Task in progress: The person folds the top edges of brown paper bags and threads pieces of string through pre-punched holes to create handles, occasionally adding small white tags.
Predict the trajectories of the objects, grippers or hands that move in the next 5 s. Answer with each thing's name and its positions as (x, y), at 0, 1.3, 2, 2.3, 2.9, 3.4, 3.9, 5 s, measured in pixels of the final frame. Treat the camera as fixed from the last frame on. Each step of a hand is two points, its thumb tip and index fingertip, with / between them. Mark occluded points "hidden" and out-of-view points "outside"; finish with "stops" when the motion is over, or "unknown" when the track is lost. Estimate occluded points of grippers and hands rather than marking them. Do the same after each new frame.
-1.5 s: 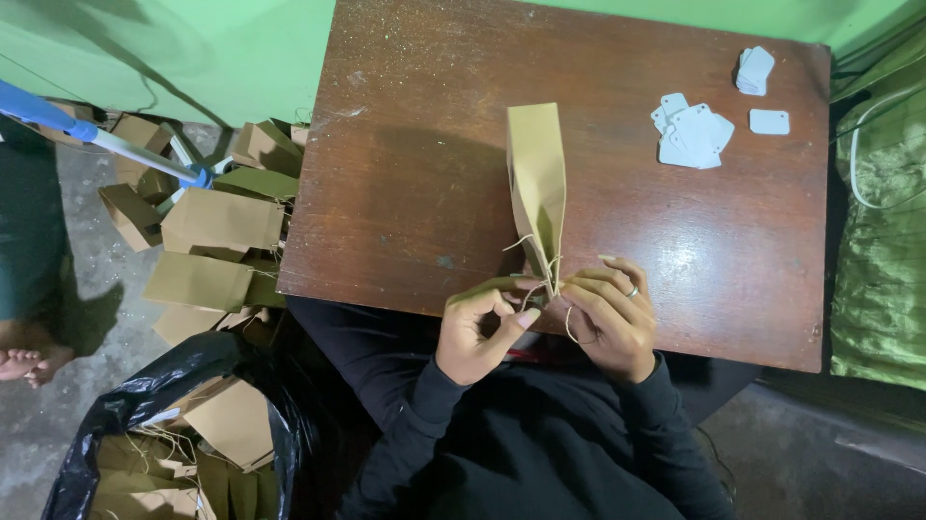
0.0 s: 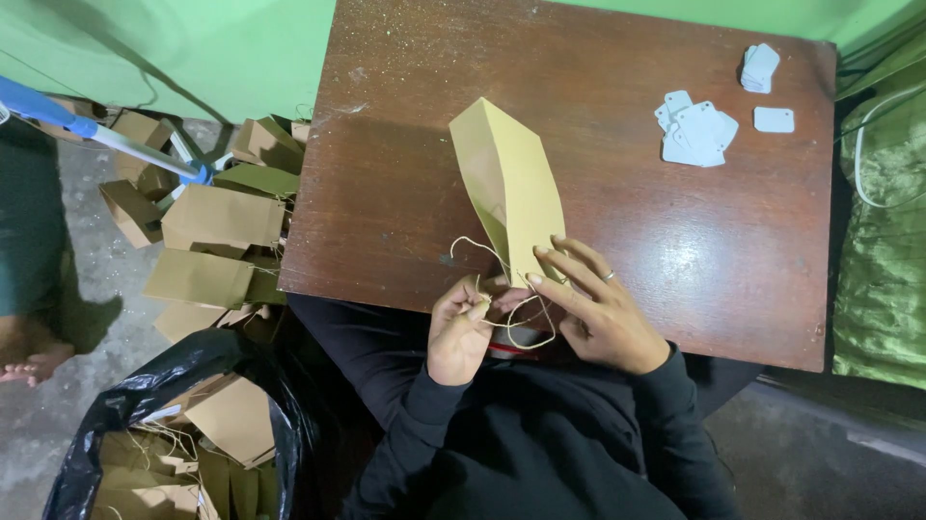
brown paper bag: (509, 191) (501, 203) (518, 169) (536, 163) (534, 163) (521, 144) (533, 142) (513, 145)
small white tag: hidden hidden (572, 313) (558, 321) (573, 372) (547, 283) (501, 313) (635, 208)
twine string: (518, 312) (520, 304) (537, 282) (562, 269) (585, 304) (564, 228) (557, 252) (527, 249)
left hand: (485, 303)/(485, 309) (500, 311)/(507, 313) (570, 305)/(563, 278) (555, 310)/(550, 305) (521, 389)/(521, 386) (569, 317)/(536, 254) (511, 299)/(510, 296) (577, 282)/(565, 241)
right hand: (571, 305)/(529, 277) (559, 274)/(533, 254) (577, 258)/(572, 237) (600, 252)/(592, 228) (618, 231)/(607, 217) (608, 213)/(591, 200) (632, 196)/(616, 178) (570, 211)/(561, 194)

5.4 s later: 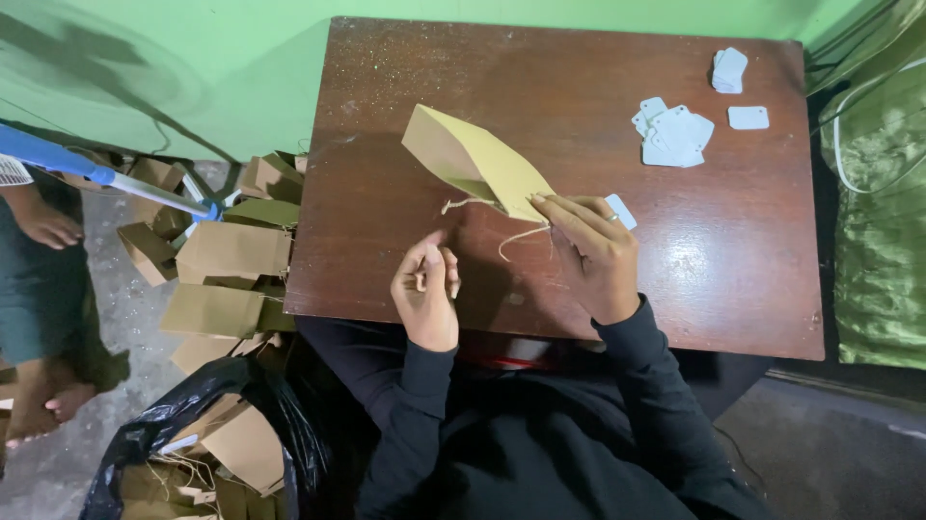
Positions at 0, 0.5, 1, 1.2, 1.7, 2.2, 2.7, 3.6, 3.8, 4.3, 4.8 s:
brown paper bag: (476, 163) (478, 181) (489, 211) (496, 225) (482, 261) (492, 257) (497, 263) (503, 261) stops
twine string: (515, 238) (528, 264) (493, 296) (521, 303) (571, 299) (579, 287) (581, 290) (589, 280) (589, 279) (594, 270) (593, 271)
left hand: (437, 247)/(445, 233) (513, 290)/(516, 295) (460, 314)/(462, 316) (489, 324)/(492, 323) (559, 300)/(555, 297) (567, 284)/(564, 281) (566, 292)/(566, 292) (580, 297)/(573, 299) (581, 292)/(574, 293) (588, 268)/(584, 257) (587, 269)/(584, 257)
right hand: (553, 218)/(538, 200) (554, 236)/(537, 222) (569, 259)/(553, 250) (581, 269)/(565, 260) (573, 278)/(568, 274) (618, 310)/(621, 288) (579, 304)/(579, 311) (582, 302)/(584, 313) (586, 297)/(588, 308) (603, 281)/(606, 289) (600, 278)/(603, 283)

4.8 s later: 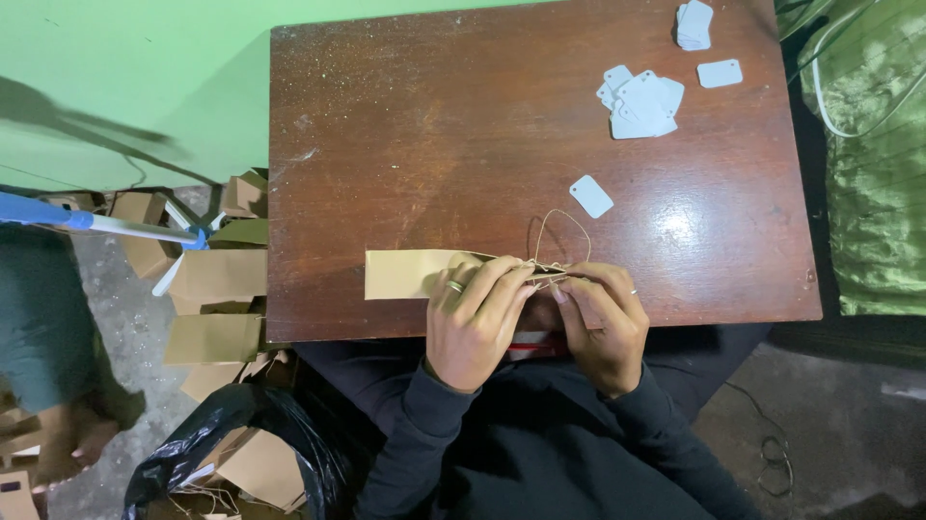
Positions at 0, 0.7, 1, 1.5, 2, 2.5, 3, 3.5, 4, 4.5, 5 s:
brown paper bag: (451, 272) (451, 277) (452, 278) (453, 282) (454, 284) (453, 284) (455, 282) (452, 282) (447, 284) (437, 286) (431, 291)
twine string: (547, 277) (549, 282) (558, 285) (553, 283) (554, 286) (550, 294) (539, 291) (535, 294) (554, 291) (531, 301) (520, 302)
left hand: (538, 279)/(534, 267) (540, 286)/(535, 273) (541, 291)/(533, 282) (541, 295)/(535, 285) (544, 298)/(537, 291) (562, 292)/(555, 291) (553, 291)/(541, 296) (540, 291)/(529, 296) (521, 281)/(528, 269) (509, 289)/(519, 280) (497, 292)/(500, 282)
right hand: (558, 282)/(562, 286) (550, 284)/(558, 289) (547, 283)/(576, 268) (557, 282)/(566, 275) (555, 290)/(565, 279) (556, 293)/(565, 287) (545, 308)/(555, 287) (534, 297)/(553, 301) (574, 296)/(586, 300) (547, 308)/(560, 310) (532, 303)/(538, 308)

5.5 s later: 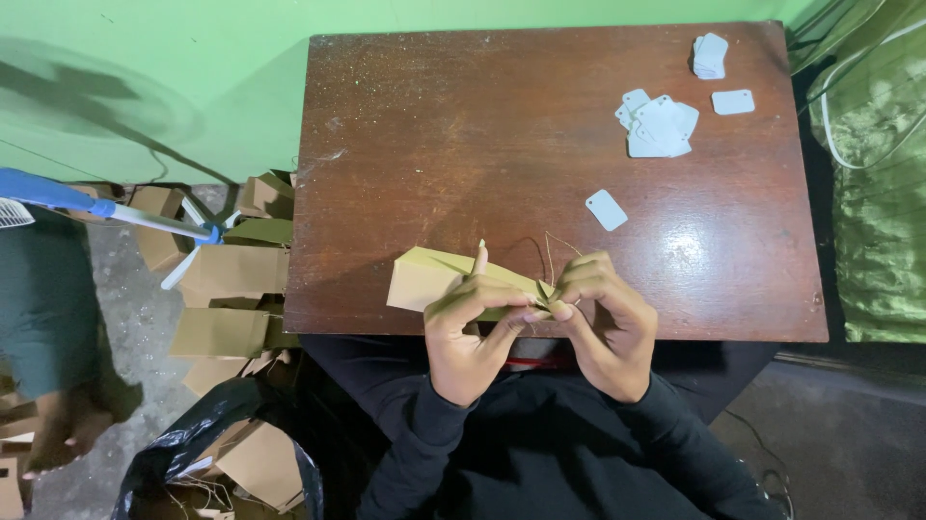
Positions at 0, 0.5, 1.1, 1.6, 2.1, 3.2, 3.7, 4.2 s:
brown paper bag: (463, 282) (463, 281) (464, 279) (465, 279) (465, 280) (471, 295) (510, 309) (557, 303)
twine string: (544, 303) (542, 310) (543, 310) (544, 311) (544, 312) (464, 346) (406, 341) (418, 315)
left hand: (539, 304)/(530, 298) (544, 313)/(531, 307) (549, 318)/(538, 309) (553, 318)/(540, 309) (552, 318)/(539, 312) (369, 342)/(380, 339) (320, 340)/(328, 339) (287, 351)/(290, 349)
right hand: (553, 297)/(555, 308) (548, 307)/(547, 318) (542, 305)/(544, 314) (543, 310)/(557, 309) (544, 310)/(561, 310) (519, 317)/(520, 277) (529, 338)/(527, 320) (595, 280)/(612, 263)

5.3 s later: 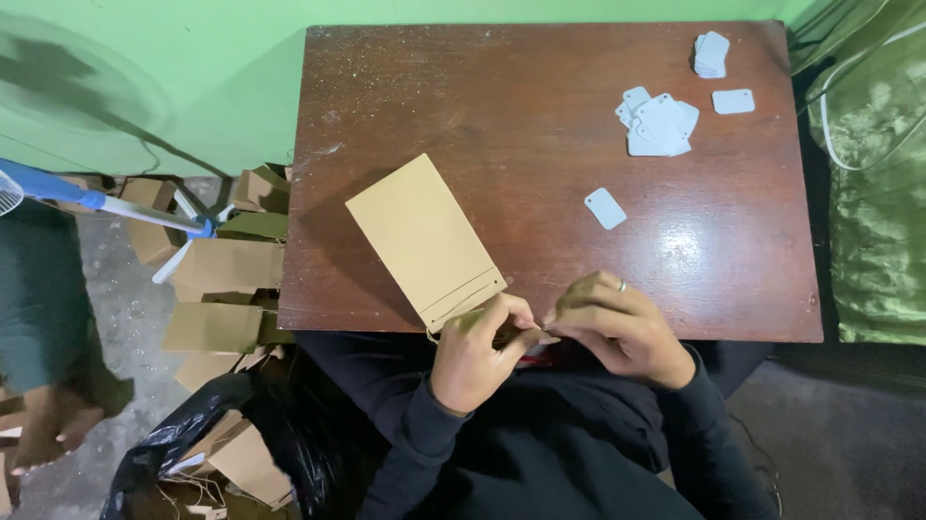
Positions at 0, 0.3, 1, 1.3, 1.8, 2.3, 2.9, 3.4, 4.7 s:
brown paper bag: (425, 240) (425, 240) (425, 240) (425, 240) (425, 240) (425, 240) (452, 242) (461, 241) (465, 242)
twine string: (538, 329) (545, 335) (548, 322) (546, 321) (544, 332) (544, 344) (543, 304) (545, 313) (539, 307)
left hand: (543, 330)/(527, 322) (547, 331)/(530, 331) (544, 322)/(546, 322) (534, 316)/(538, 322) (535, 321)/(539, 328) (538, 332)/(544, 340) (521, 315)/(521, 328) (535, 304)/(541, 311) (533, 302)/(539, 312)
right hand: (560, 323)/(551, 325) (554, 331)/(551, 319) (554, 317)/(554, 320) (557, 310)/(554, 318) (542, 328)/(546, 330) (552, 333)/(554, 340) (584, 283)/(586, 288) (552, 304)/(554, 311) (550, 303)/(549, 309)

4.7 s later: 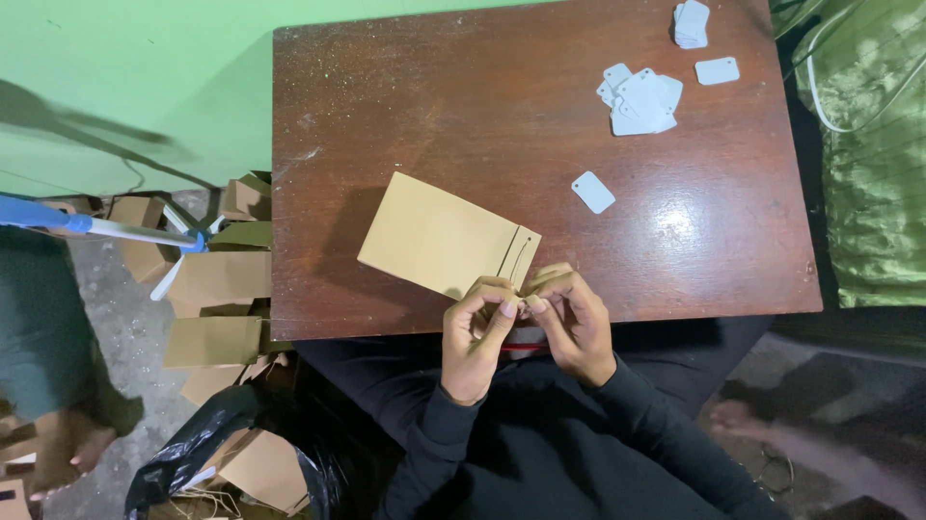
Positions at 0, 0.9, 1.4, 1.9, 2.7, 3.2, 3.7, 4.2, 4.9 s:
twine string: (522, 302) (520, 297) (518, 312) (520, 314) (517, 304) (513, 305) (508, 310) (511, 318) (515, 321)
left hand: (515, 297)/(523, 307) (511, 307)/(528, 290) (517, 318)/(524, 321) (523, 316)/(522, 318) (515, 305)/(516, 305) (506, 300)/(507, 303) (505, 304)/(507, 323) (512, 304)/(513, 322) (522, 322)/(511, 326)
right hand: (533, 297)/(533, 303) (533, 298)/(530, 300) (525, 314)/(526, 314) (524, 306)/(524, 317) (525, 301)/(523, 305) (527, 298)/(521, 302) (519, 305)/(517, 309) (511, 317)/(517, 318) (521, 310)/(528, 318)

